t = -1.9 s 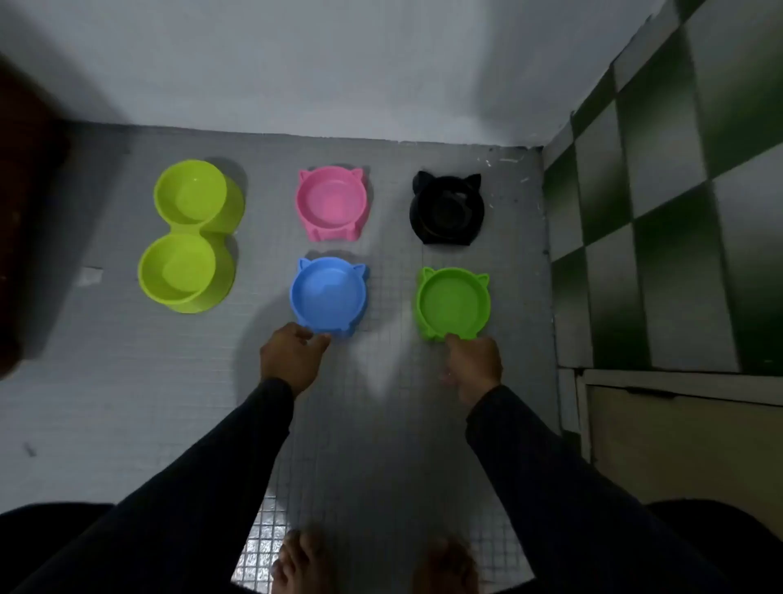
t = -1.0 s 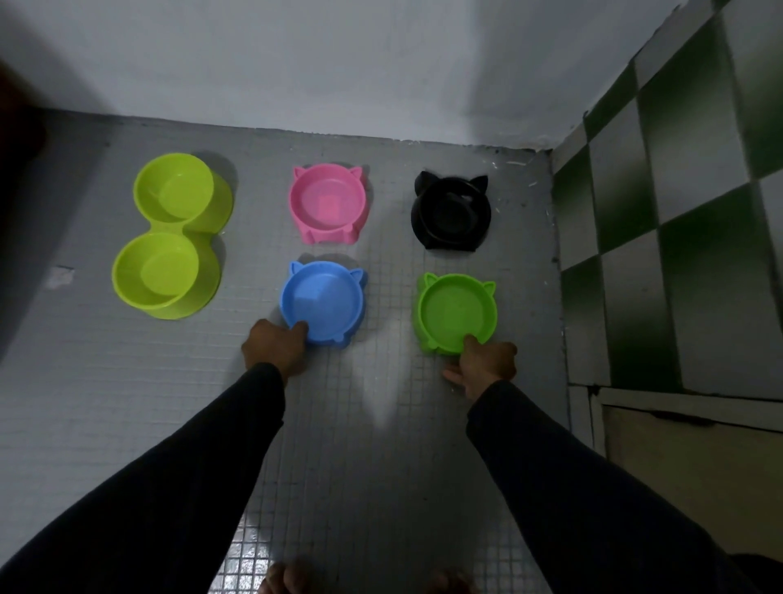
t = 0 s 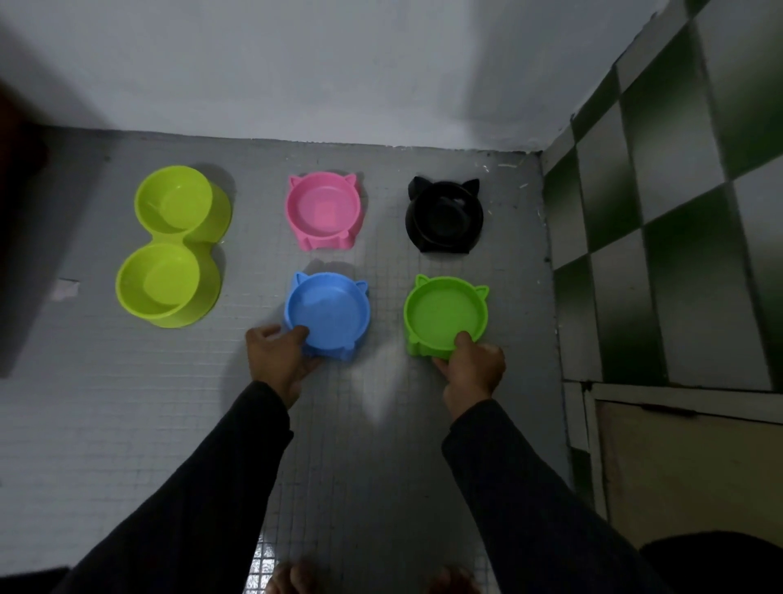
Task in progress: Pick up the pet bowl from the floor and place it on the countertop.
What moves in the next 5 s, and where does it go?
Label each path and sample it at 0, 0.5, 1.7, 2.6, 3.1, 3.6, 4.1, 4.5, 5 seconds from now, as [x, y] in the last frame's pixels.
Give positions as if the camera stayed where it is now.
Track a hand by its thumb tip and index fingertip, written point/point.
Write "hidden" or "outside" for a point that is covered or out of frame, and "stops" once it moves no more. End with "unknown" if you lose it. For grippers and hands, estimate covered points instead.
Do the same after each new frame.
blue cat-shaped pet bowl: [328, 314] [329, 294] hidden hidden hidden hidden hidden hidden hidden
green cat-shaped pet bowl: [445, 316] [429, 300] hidden hidden hidden hidden hidden hidden hidden
left hand: [309, 329]/[290, 326] [313, 317]/[294, 288] unknown
right hand: [453, 336]/[457, 347] [446, 318]/[472, 302] unknown

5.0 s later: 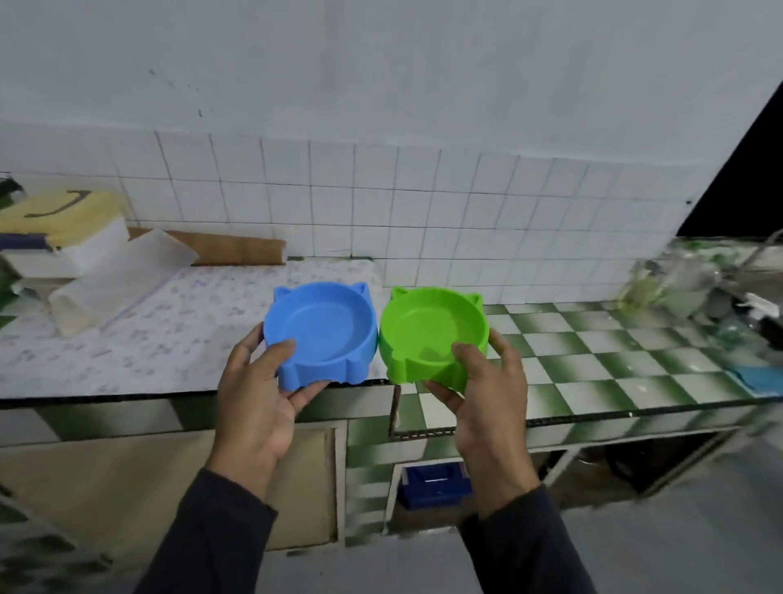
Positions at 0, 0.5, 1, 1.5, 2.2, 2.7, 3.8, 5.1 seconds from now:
blue cat-shaped pet bowl: [321, 331] [469, 337] [537, 328] [548, 313] [530, 317] [517, 328] [504, 357] [499, 365]
green cat-shaped pet bowl: [433, 334] [601, 361] [656, 341] [656, 312] [621, 300] [593, 309] [564, 337] [559, 340]
left hand: [293, 342]/[275, 321] [473, 340]/[455, 319] [550, 320]/[535, 302] [568, 302]/[550, 288] [562, 308]/[544, 298] [539, 314]/[524, 307] [524, 339]/[505, 335] [514, 350]/[499, 343]
right hand: [455, 346]/[480, 324] [622, 377]/[651, 362] [674, 354]/[699, 347] [671, 324]/[690, 316] [635, 311]/[645, 296] [607, 322]/[614, 301] [576, 342]/[578, 331] [579, 343]/[576, 339]

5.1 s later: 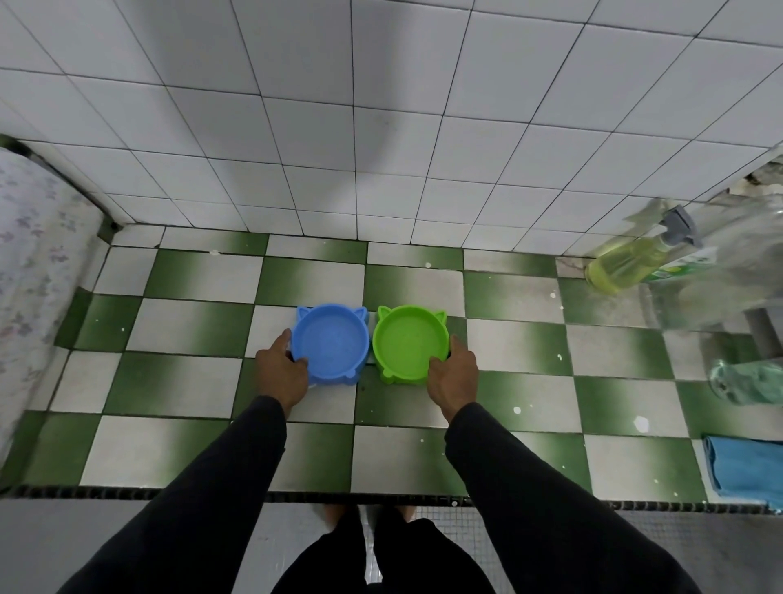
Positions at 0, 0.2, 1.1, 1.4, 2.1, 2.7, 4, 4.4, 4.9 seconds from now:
left hand: [305, 359]/[296, 334] [304, 359]/[291, 333] [290, 368]/[272, 343] [269, 360]/[249, 330] outside outside outside outside outside
right hand: [436, 361]/[444, 346] [433, 363]/[447, 345] [425, 361]/[434, 335] [396, 338]/[403, 307] [142, 387]/[150, 336] outside outside outside outside

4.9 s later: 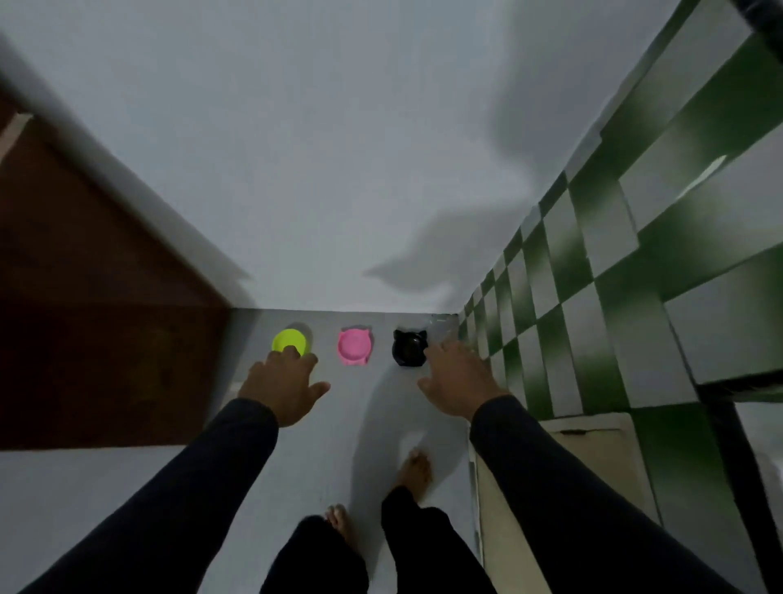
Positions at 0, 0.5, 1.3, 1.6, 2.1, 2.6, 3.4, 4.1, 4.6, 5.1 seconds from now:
pink cat-shaped pet bowl: [355, 345] [355, 345] [355, 345] [355, 345] [353, 346] [354, 344] [358, 340] [354, 315] [344, 263] [343, 177]
black cat-shaped pet bowl: [410, 348] [410, 348] [410, 348] [410, 348] [410, 349] [410, 347] [399, 341] [407, 314] [425, 261] [466, 171]
left hand: [329, 383]/[312, 363] [351, 358]/[340, 345] [355, 358]/[343, 361] [349, 353]/[345, 365] [349, 352]/[345, 366] [346, 351]/[345, 361] [354, 346]/[342, 339] [347, 324]/[331, 313] [334, 270]/[311, 258] [318, 181]/[292, 165]
right hand: [419, 377]/[427, 358] [412, 357]/[420, 341] [408, 361]/[419, 365] [410, 357]/[419, 366] [415, 359]/[417, 364] [415, 355]/[417, 359] [402, 350]/[420, 340] [412, 328]/[433, 310] [432, 278]/[465, 255] [478, 182]/[523, 154]

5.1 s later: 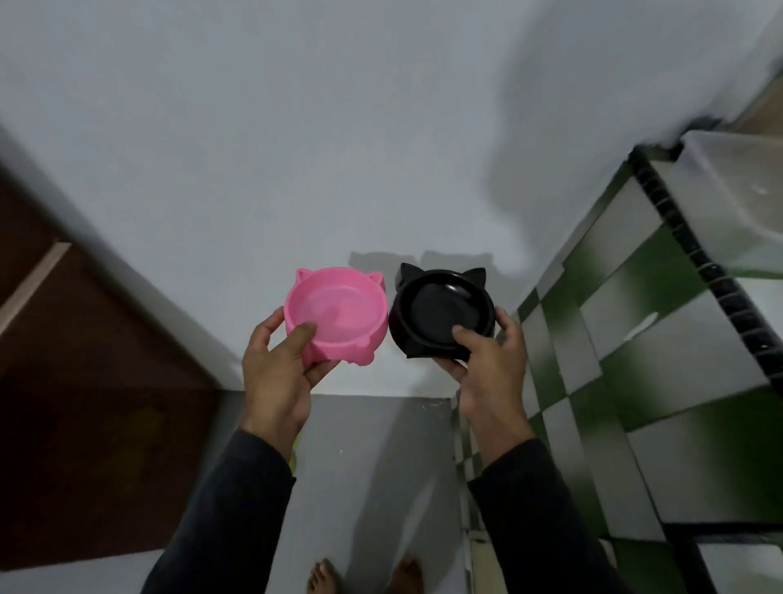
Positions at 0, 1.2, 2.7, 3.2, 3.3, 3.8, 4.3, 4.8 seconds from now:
pink cat-shaped pet bowl: [336, 314] [383, 358] hidden hidden hidden hidden hidden hidden
black cat-shaped pet bowl: [442, 314] [584, 445] hidden hidden hidden hidden hidden hidden
left hand: [314, 326]/[293, 308] [344, 372]/[328, 316] unknown
right hand: [451, 329]/[489, 302] [588, 501]/[697, 490] unknown

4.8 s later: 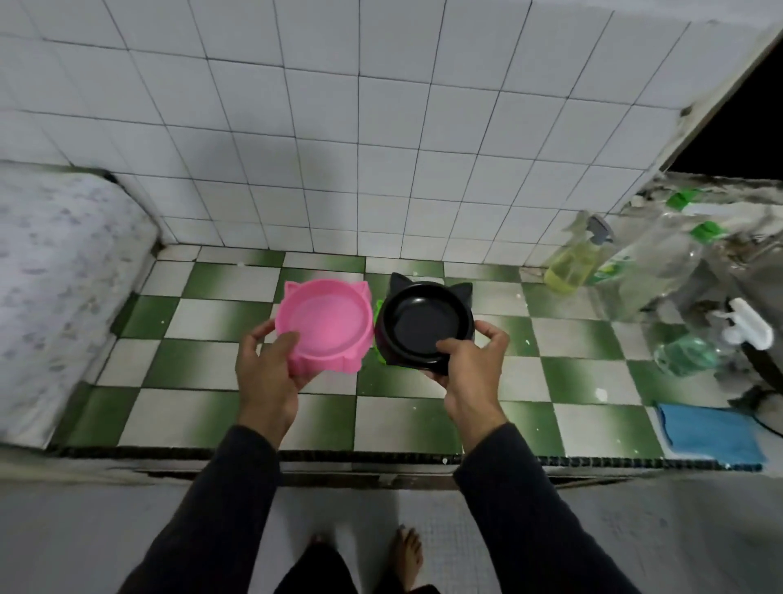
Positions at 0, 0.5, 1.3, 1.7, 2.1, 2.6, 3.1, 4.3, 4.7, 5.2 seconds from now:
pink cat-shaped pet bowl: [324, 323] [323, 377] [326, 406] [327, 403] [327, 403] [330, 403] [330, 403] [330, 403] hidden hidden
black cat-shaped pet bowl: [425, 323] [409, 374] [403, 399] [404, 397] [404, 396] [404, 398] [404, 398] hidden hidden hidden
left hand: [300, 338]/[282, 322] [292, 381]/[285, 373] [305, 405]/[286, 394] [297, 405]/[292, 396] [298, 405]/[296, 397] [311, 403]/[294, 395] [309, 381]/[294, 370] outside outside outside
right hand: [438, 347]/[470, 325] [419, 397]/[444, 364] [418, 404]/[440, 384] [435, 400]/[435, 394] [438, 401]/[438, 398] [428, 410]/[437, 394] [417, 376]/[424, 364] outside outside outside

